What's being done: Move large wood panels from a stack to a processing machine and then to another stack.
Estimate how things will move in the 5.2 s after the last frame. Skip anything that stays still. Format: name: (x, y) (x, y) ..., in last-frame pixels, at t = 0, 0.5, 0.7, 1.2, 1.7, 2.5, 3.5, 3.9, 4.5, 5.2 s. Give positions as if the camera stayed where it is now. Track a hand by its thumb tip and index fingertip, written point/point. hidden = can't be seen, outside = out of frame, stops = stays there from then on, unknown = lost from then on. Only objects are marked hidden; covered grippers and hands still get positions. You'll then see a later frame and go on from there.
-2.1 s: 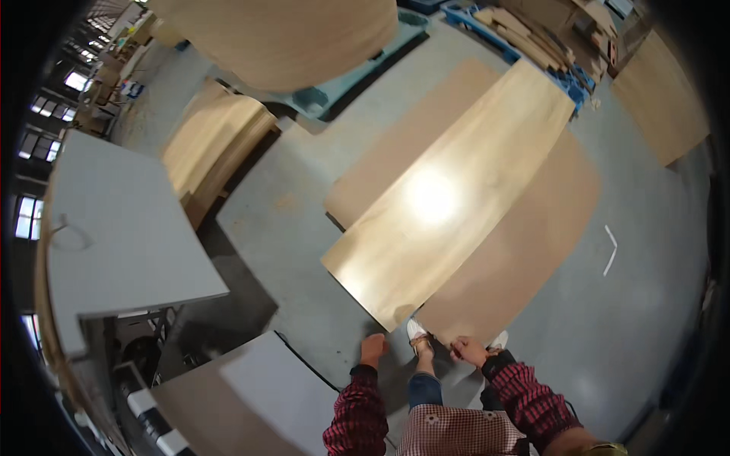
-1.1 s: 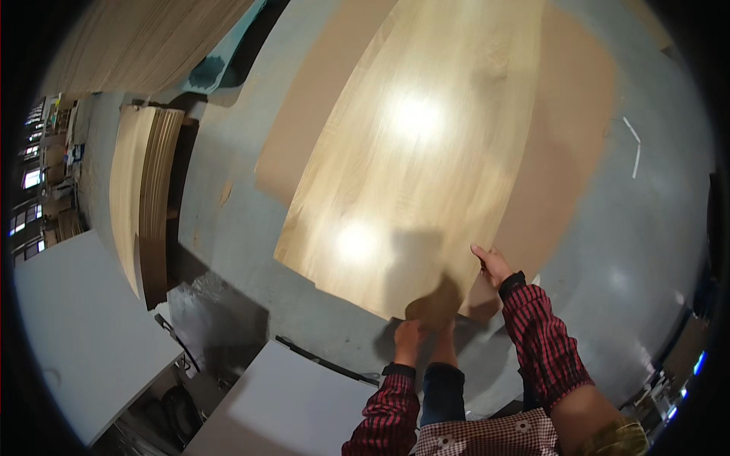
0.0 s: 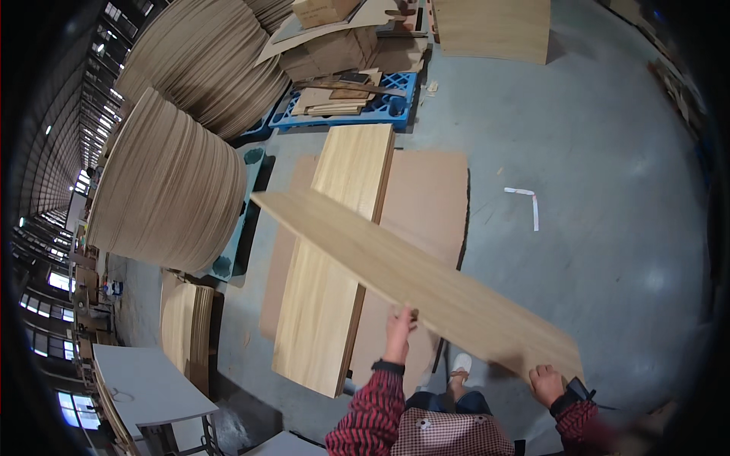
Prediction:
long light wood panel: (411, 279) (422, 307) (439, 307) (394, 236) (335, 214) (310, 217) (310, 217) hidden hidden hidden
left hand: (405, 310)/(400, 309) (402, 323)/(401, 322) (386, 334)/(387, 331) (348, 339)/(349, 338) (350, 326)/(359, 324) (413, 270)/(410, 271) (674, 313)/(669, 313) outside unknown
right hand: (532, 386)/(535, 378) (566, 404)/(569, 394) (581, 367)/(582, 359) (509, 211)/(507, 209) (407, 158)/(404, 157) (397, 191)/(399, 190) (490, 415)/(489, 406) outside outside unknown

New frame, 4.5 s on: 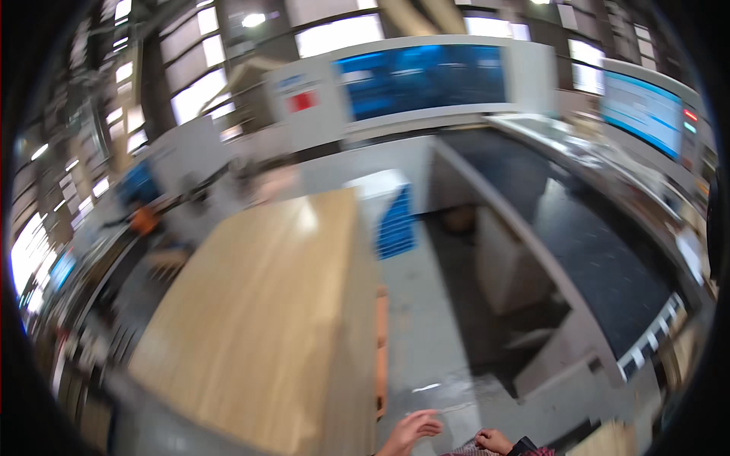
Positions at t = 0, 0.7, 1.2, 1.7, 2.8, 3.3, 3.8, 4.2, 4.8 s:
left hand: (428, 418)/(437, 412) (424, 321)/(427, 320) (410, 257)/(415, 261) (418, 220)/(420, 223) (428, 182)/(430, 186) (450, 161)/(452, 164) (462, 153)/(462, 151) stops
right hand: (477, 435)/(477, 438) (468, 303)/(469, 307) (441, 276)/(442, 282) (442, 239)/(443, 245) (453, 191)/(452, 194) (468, 167)/(468, 170) (501, 180)/(502, 181) stops

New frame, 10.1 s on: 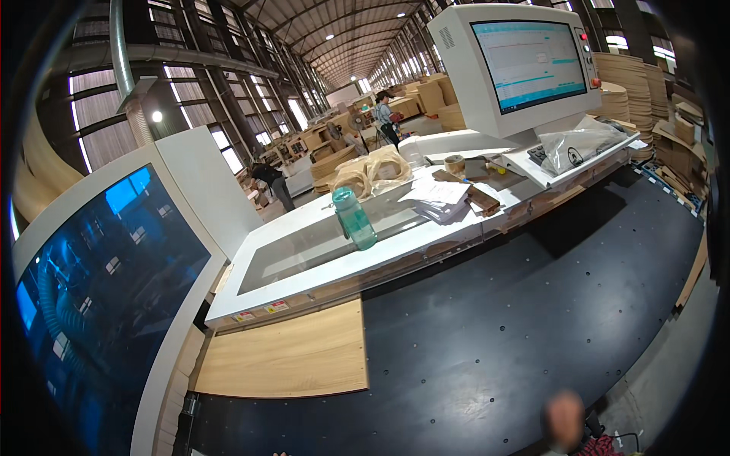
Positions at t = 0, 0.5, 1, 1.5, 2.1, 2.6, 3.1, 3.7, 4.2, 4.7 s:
long light wood panel: (285, 356) (285, 356) (285, 356) (285, 356) (285, 356) (285, 356) (285, 356) (436, 353) (470, 434) (485, 448)
right hand: (552, 405)/(554, 411) (551, 405)/(553, 411) (551, 405)/(552, 411) (550, 405)/(552, 411) (550, 404)/(552, 411) (549, 406)/(552, 411) (473, 390)/(469, 376) (455, 422)/(452, 400) (493, 450)/(494, 439) (498, 388)/(506, 381)

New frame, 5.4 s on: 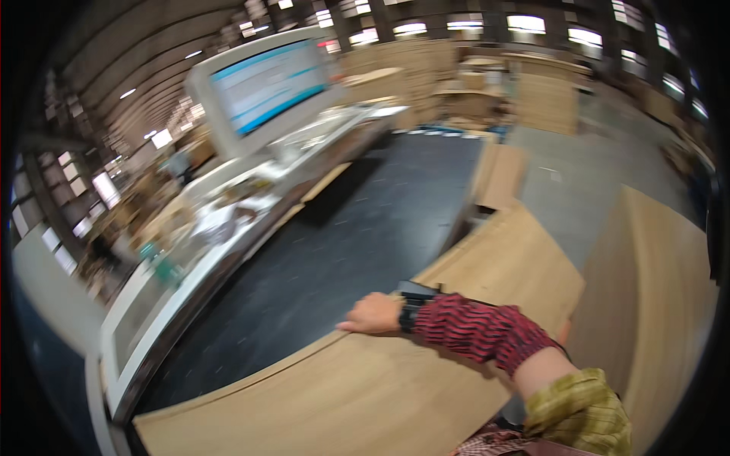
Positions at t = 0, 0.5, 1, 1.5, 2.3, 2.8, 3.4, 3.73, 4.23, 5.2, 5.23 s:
long light wood panel: (394, 382) (559, 286) (649, 278) (662, 290) (656, 239) (656, 239) hidden hidden hidden hidden hidden
left hand: outside (350, 422)/(365, 410) (511, 304)/(517, 310) (609, 274)/(608, 283) (606, 247)/(606, 257) (535, 192)/(538, 198) (512, 168)/(515, 172) (497, 173)/(500, 177) (486, 179)/(489, 185) stops
right hand: (344, 327)/(364, 322) (500, 203)/(515, 212) (661, 224)/(662, 243) (691, 325)/(687, 338) (659, 220)/(658, 226) (554, 210)/(553, 216) (534, 181)/(534, 186) (509, 172)/(510, 175) (490, 198)/(493, 202) (486, 189)/(485, 193) (487, 188)/(486, 192)

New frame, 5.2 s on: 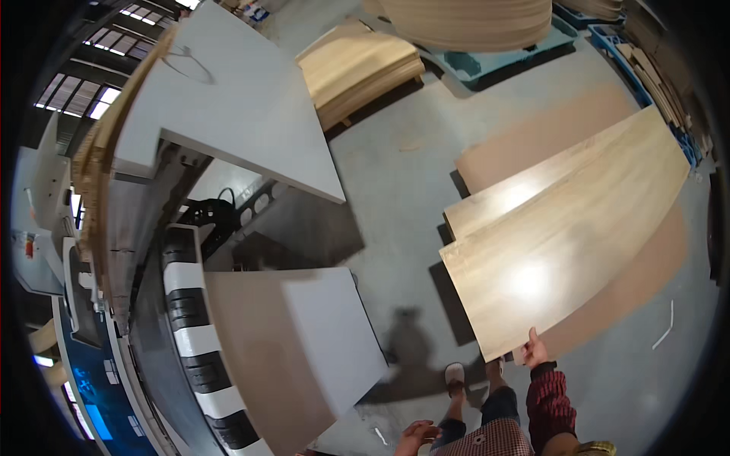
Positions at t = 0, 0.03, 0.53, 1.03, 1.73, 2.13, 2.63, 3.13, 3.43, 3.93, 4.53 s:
long light wood panel: (576, 239) (577, 239) (581, 282) (483, 338) (292, 421) outside (231, 439) (189, 411) (184, 397) (166, 381) (155, 365)
left hand: (425, 424)/(433, 422) (426, 422)/(434, 420) (466, 416)/(476, 409) outside outside outside (208, 454)/(201, 445) (188, 438)/(183, 430) (179, 428)/(173, 420) (175, 420)/(167, 411) (161, 398)/(155, 389)
right hand: (532, 328)/(524, 329) (534, 329)/(527, 331) (520, 409)/(516, 413) (621, 345)/(596, 344) (532, 413)/(518, 409) outside outside outside outside/(191, 451) (178, 432)/(169, 423) (162, 407)/(155, 399)

